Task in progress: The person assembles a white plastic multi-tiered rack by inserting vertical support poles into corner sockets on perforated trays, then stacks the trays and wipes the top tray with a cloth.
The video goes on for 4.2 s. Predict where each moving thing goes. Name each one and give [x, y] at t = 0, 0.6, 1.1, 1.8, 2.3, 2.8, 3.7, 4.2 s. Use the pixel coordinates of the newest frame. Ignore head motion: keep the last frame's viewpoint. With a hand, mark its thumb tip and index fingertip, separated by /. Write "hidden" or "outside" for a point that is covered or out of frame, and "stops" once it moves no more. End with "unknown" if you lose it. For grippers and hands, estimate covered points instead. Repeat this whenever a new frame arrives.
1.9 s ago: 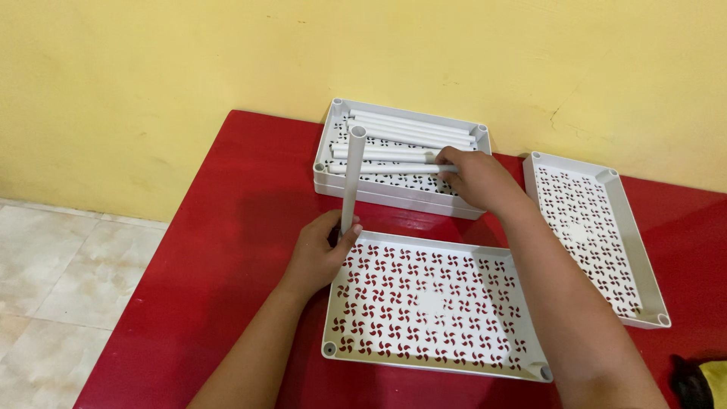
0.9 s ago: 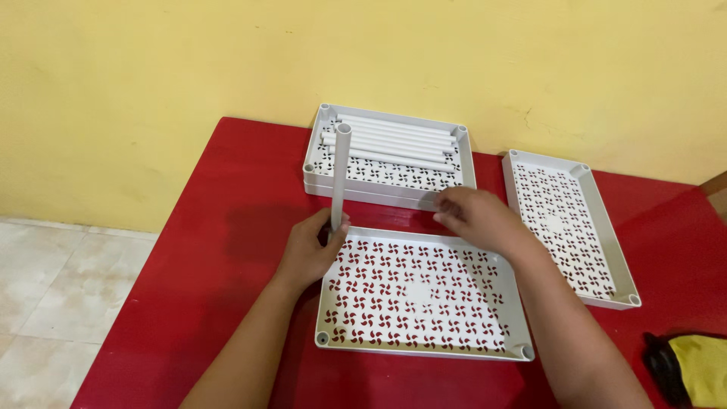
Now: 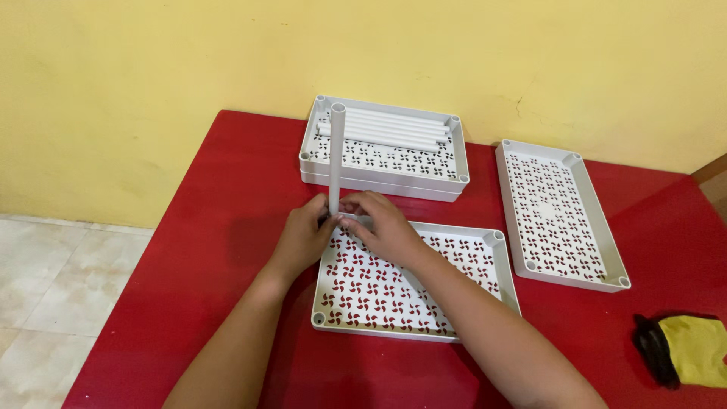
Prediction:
white plastic pole: [336, 161] [336, 161] [336, 161] [346, 168] [406, 102] [372, 155] [388, 164] [388, 164]
right hand: [340, 226]/[341, 204] [340, 233]/[336, 200] [337, 232]/[335, 198] [333, 222]/[331, 189] [408, 164]/[413, 146] [426, 174]/[416, 160] [513, 214]/[512, 194] [526, 251]/[528, 245]

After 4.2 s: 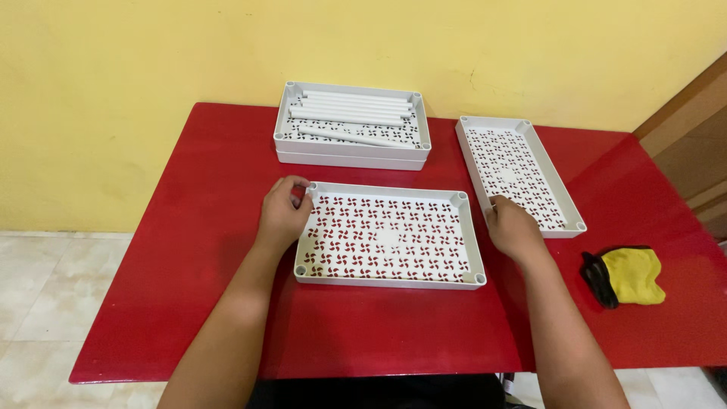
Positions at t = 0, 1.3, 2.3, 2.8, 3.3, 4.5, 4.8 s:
white perforated tray: [515, 175] [388, 232] [392, 235] [391, 230] [391, 230] [362, 207] [362, 207]
left hand: [309, 195]/[308, 185] [303, 180]/[311, 177] [309, 184]/[311, 177] [311, 178]/[313, 170] [313, 181]/[315, 169] [268, 131]/[270, 127] [281, 134]/[283, 123]
right hand: [489, 210]/[492, 205] [464, 292]/[455, 280] [473, 282]/[470, 270] [473, 281]/[470, 275] [473, 283]/[475, 266] [434, 145]/[431, 143] [411, 146]/[410, 144]

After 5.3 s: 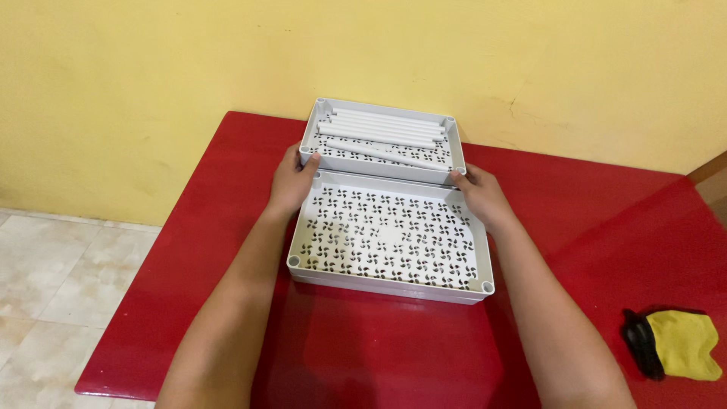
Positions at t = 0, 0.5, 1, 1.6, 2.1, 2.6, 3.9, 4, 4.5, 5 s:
white perforated tray: [390, 259] [390, 259] [390, 259] [390, 259] [499, 317] [510, 299] [453, 212] stops
white perforated tray: [391, 235] [391, 235] [391, 235] [391, 235] [494, 287] [505, 276] [456, 194] stops
white perforated tray: [383, 141] [386, 141] [397, 203] [423, 249] [501, 242] [504, 229] [463, 158] stops
white perforated tray: [384, 189] [384, 189] [384, 189] [384, 189] [384, 189] [344, 168] [338, 282] [347, 281] [398, 273] [404, 271]
yellow and gray cloth: [672, 344] [672, 344] [672, 344] [672, 344] [672, 344] [672, 344] [672, 344] [672, 344] [672, 344] [559, 287]
left hand: [317, 154]/[310, 140] [316, 154]/[305, 144] [304, 230]/[296, 208] [331, 293]/[314, 263] [389, 243]/[389, 220] [307, 202]/[312, 197] [279, 344]/[291, 338] [292, 344]/[301, 337] [347, 335]/[359, 324] [401, 324]/[405, 308]
right hand: [454, 171]/[451, 168] [472, 177]/[465, 171] [499, 256]/[497, 236] [536, 302]/[538, 273] [561, 310]/[594, 284] [570, 288]/[599, 264] [508, 218]/[543, 185] [512, 242]/[547, 205] [592, 322]/[624, 295] [583, 297]/[576, 285]

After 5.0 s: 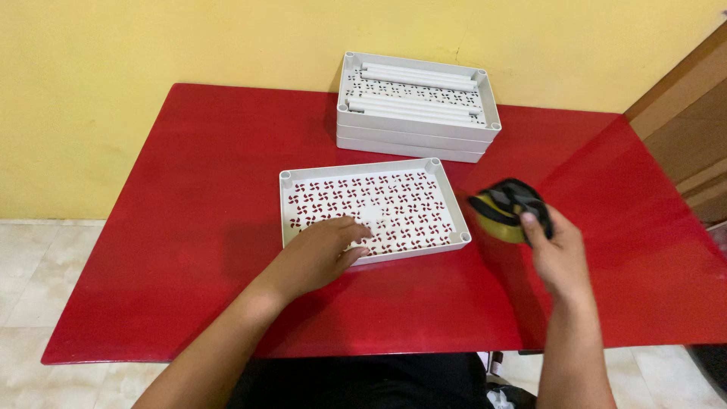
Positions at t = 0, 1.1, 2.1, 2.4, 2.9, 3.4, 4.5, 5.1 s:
white perforated tray: [416, 98] [416, 98] [416, 98] [416, 98] [424, 87] [544, 111] [546, 150] [510, 139]
yellow and gray cloth: [508, 211] [359, 182] [369, 194] [377, 195] [383, 194] [385, 192] [379, 198] [374, 194]
left hand: [366, 250]/[369, 237] [351, 186]/[347, 173] [356, 210]/[354, 188] [354, 215]/[350, 195] [356, 214]/[353, 197] [353, 213]/[353, 192] [353, 215]/[353, 191] [354, 197]/[350, 190]
right hand: [526, 214]/[520, 206] [386, 184]/[394, 167] [414, 177]/[416, 165] [483, 140]/[487, 112] [502, 128]/[507, 119] [600, 178]/[614, 171] [539, 210]/[545, 204] [400, 212]/[401, 185]

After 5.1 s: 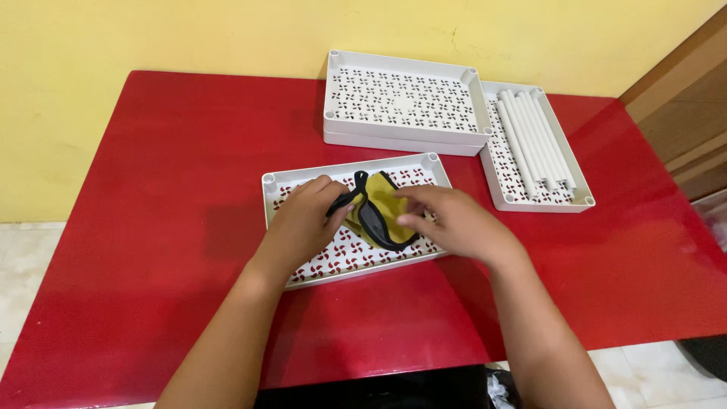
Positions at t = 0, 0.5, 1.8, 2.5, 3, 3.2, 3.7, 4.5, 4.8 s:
yellow and gray cloth: [377, 210] [381, 209] [365, 227] [359, 224] [339, 214] [341, 218] [353, 188] [378, 186] [373, 182]
left hand: [350, 207]/[345, 199] [358, 214]/[360, 199] [351, 216]/[353, 198] [353, 209]/[357, 206] [322, 180]/[330, 155] [304, 162]/[315, 138] [295, 157]/[301, 134] [313, 168]/[311, 145] [301, 164]/[293, 159]
right hand: [401, 221]/[400, 191] [399, 207]/[395, 192] [388, 208]/[393, 200] [393, 203]/[384, 176] [364, 239]/[363, 175] [386, 213]/[400, 148] [406, 198]/[421, 137] [434, 170]/[436, 144] [440, 164]/[442, 154]

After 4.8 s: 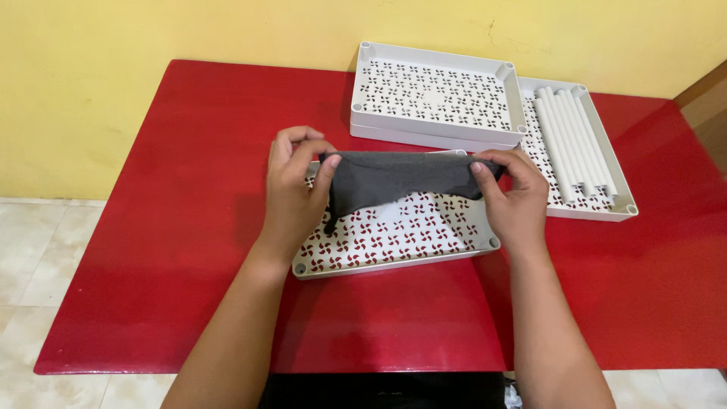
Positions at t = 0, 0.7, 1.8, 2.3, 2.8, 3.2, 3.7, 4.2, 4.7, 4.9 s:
white perforated tray: [391, 212] [391, 212] [391, 212] [391, 212] [391, 230] [396, 260] [421, 245] [428, 253] stops
yellow and gray cloth: [404, 182] [397, 219] [399, 211] [392, 222] [439, 199] [425, 188] [395, 168] [395, 193] [398, 199] [405, 189]
left hand: [333, 160]/[326, 155] [387, 196]/[379, 185] [405, 248]/[415, 187] [392, 206]/[389, 192] [337, 205]/[334, 170] [337, 232]/[343, 194] [373, 267]/[389, 210] [367, 202]/[373, 179] [372, 201]/[377, 175] [375, 200]/[378, 176]
right hand: [475, 166]/[478, 156] [411, 211]/[407, 196] [413, 222]/[404, 200] [385, 229]/[397, 187] [449, 223]/[456, 178] [447, 200]/[435, 173] [421, 183]/[401, 153] [422, 210]/[391, 178] [425, 208]/[395, 190] [434, 201]/[403, 177]

